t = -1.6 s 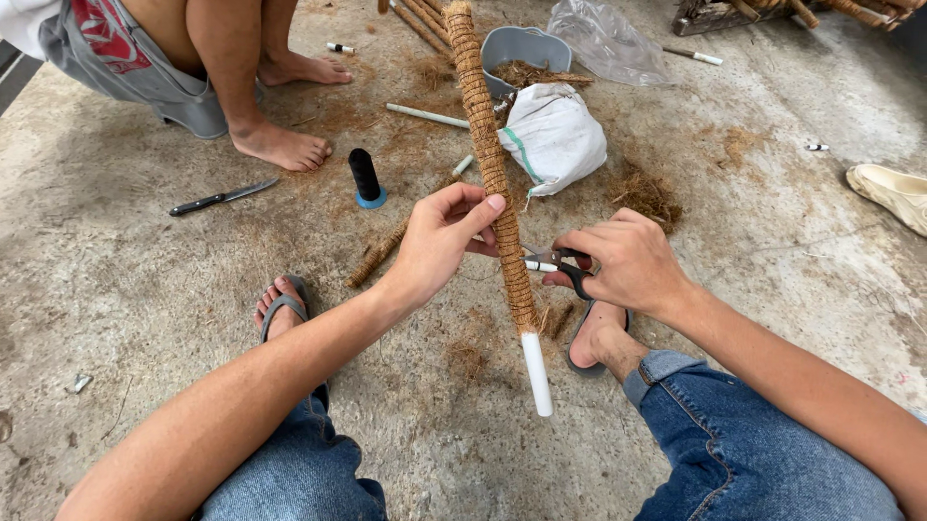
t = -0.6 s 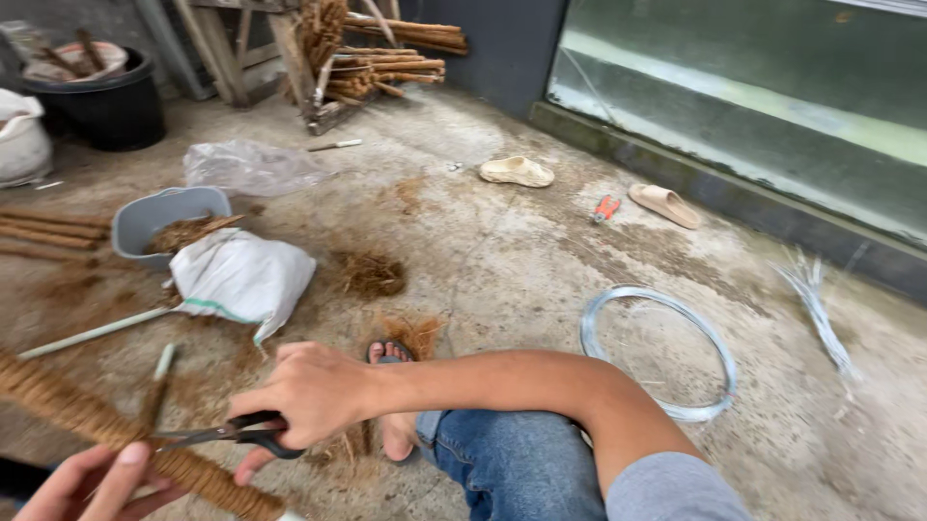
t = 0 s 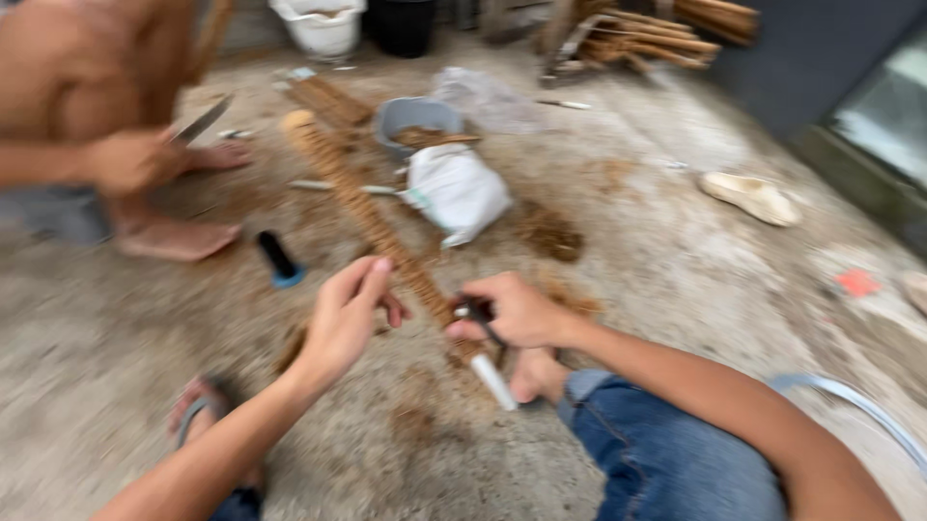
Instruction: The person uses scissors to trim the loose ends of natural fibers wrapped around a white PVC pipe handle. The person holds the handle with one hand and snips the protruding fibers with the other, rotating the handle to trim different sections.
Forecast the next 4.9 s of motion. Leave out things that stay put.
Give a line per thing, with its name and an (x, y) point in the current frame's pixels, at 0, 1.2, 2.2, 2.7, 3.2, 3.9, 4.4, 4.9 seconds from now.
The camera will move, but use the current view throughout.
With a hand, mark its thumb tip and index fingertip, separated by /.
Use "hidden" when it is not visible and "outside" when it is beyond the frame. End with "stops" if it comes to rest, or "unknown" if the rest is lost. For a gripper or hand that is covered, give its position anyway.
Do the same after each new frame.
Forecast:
fiber-wrapped white PVC pipe: (398, 260) (424, 296) (445, 320) (438, 313) (425, 320) stops
black-handled scissors: (475, 313) (458, 271) (482, 241) (481, 239) (478, 241) (476, 244) (483, 246) (486, 249)
left hand: (388, 272)/(398, 270) (411, 286)/(427, 284) (433, 312)/(447, 311) (438, 313)/(432, 311) (434, 316)/(408, 315) (433, 317)/(409, 316) stops
right hand: (450, 335)/(452, 309) (443, 294)/(457, 257) (458, 265)/(479, 242) (460, 262)/(487, 236) (465, 264)/(487, 237) (460, 270)/(487, 244) (465, 267)/(489, 247) (458, 281)/(483, 253)

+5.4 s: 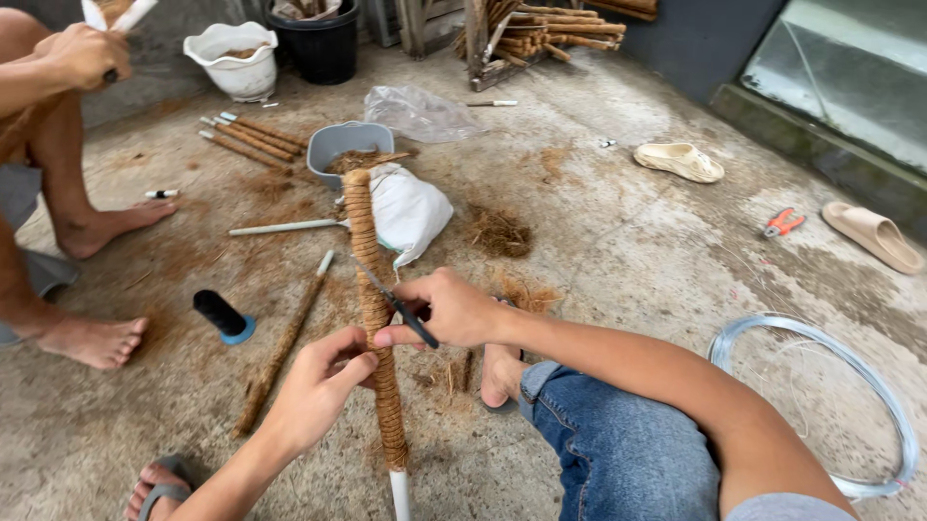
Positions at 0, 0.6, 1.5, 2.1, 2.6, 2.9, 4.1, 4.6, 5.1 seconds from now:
fiber-wrapped white PVC pipe: (380, 347) (374, 339) (358, 334) (367, 357) (369, 354) (372, 356) (346, 352) (316, 328) (321, 330)
black-handled scissors: (400, 307) (394, 304) (416, 306) (400, 299) (406, 298) (399, 302) (389, 331) (407, 327) (399, 343)
left hand: (373, 357)/(378, 360) (388, 357)/(373, 342) (359, 340)/(364, 336) (356, 345)/(371, 332) (360, 351)/(379, 337) (359, 350)/(375, 340) (326, 333)/(335, 306) (296, 324)/(308, 299) (301, 324)/(311, 292)
right hand: (380, 342)/(401, 332) (377, 342)/(395, 328) (394, 343)/(398, 297) (385, 326)/(391, 285) (385, 325)/(398, 290) (386, 328)/(396, 297) (391, 370)/(395, 327) (402, 367)/(401, 326) (399, 365)/(399, 329)

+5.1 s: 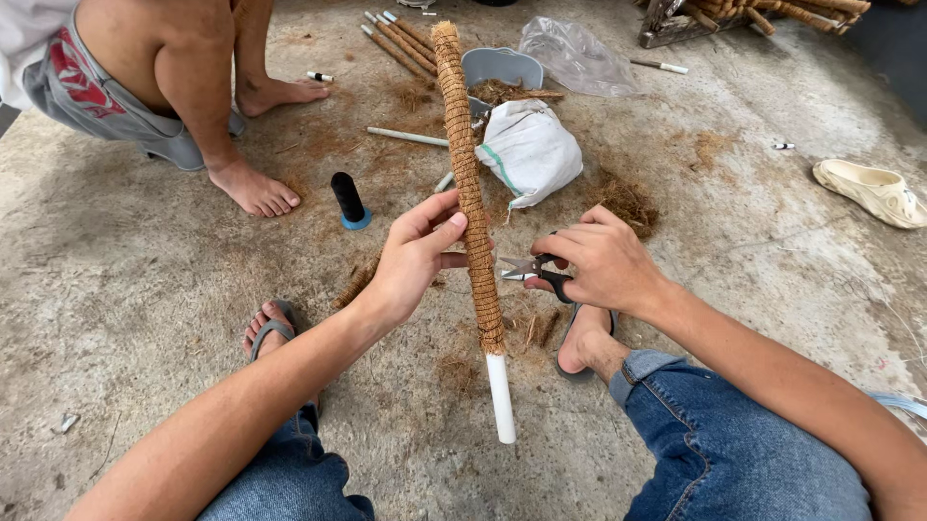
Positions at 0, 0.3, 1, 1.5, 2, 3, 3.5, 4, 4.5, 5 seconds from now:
right hand: (528, 290)/(540, 256) (530, 285)/(536, 254) (544, 267)/(545, 259) (544, 282)/(548, 258) (542, 276)/(547, 257) (537, 283)/(544, 265) (531, 294)/(537, 261) (556, 279)/(544, 264) (551, 280)/(541, 260) (554, 271)/(550, 261)

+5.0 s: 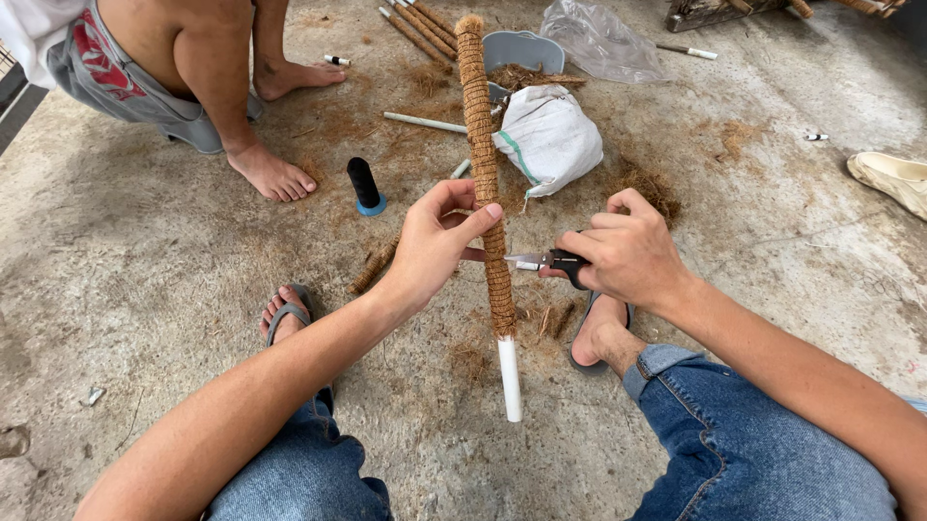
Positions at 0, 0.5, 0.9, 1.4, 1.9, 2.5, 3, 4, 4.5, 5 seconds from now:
fiber-wrapped white PVC pipe: (490, 216) (496, 215) (492, 216) (489, 228) (472, 208) (469, 210) (474, 211) (498, 234) (501, 239) (513, 244)
black-handled scissors: (550, 260) (543, 266) (541, 266) (547, 259) (554, 259) (551, 257) (540, 262) (542, 265) (558, 237) (555, 236)
left hand: (494, 209)/(488, 190) (500, 212)/(494, 190) (503, 211)/(487, 192) (501, 211)/(499, 217) (481, 193)/(482, 189) (468, 190)/(477, 194) (471, 193)/(482, 192) (494, 213)/(508, 218) (495, 219)/(515, 218) (505, 229)/(526, 237)
right hand: (571, 259)/(567, 249) (569, 267)/(560, 251) (575, 265)/(569, 251) (580, 260)/(568, 249) (569, 262)/(563, 252) (557, 270)/(559, 257) (538, 274)/(556, 254) (569, 261)/(555, 251) (537, 264)/(562, 228) (537, 259)/(556, 220)

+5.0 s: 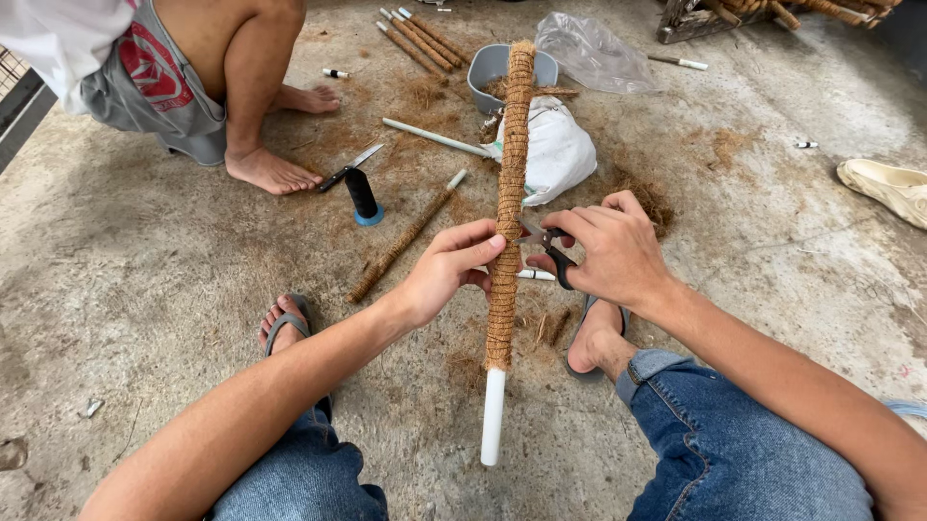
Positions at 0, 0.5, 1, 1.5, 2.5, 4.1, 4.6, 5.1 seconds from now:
fiber-wrapped white PVC pipe: (507, 250) (509, 255) (504, 248) (497, 249) (515, 286) hidden hidden hidden
black-handled scissors: (547, 243) (564, 239) (561, 234) (558, 224) (623, 184) hidden hidden hidden
left hand: (498, 236)/(519, 244) (500, 240)/(523, 239) (507, 246)/(511, 246) (510, 259)/(504, 249) (526, 315)/(499, 306) (826, 486)/(802, 470) unknown
right hand: (531, 265)/(548, 227) (536, 266)/(565, 240) (536, 264)/(559, 226) (540, 259)/(556, 219) (580, 206)/(617, 187) unknown

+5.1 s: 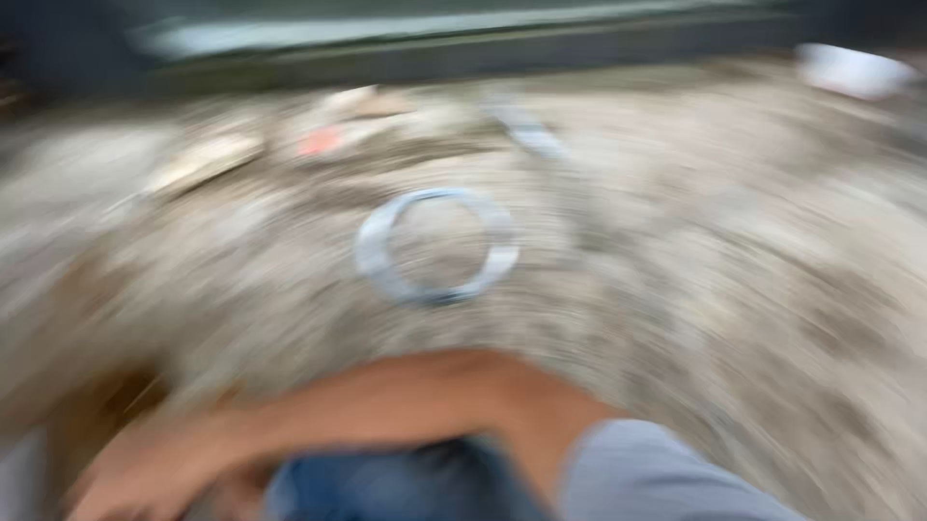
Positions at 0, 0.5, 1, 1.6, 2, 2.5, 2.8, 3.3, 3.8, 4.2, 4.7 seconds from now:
left hand: (264, 457)/(265, 453) outside unknown

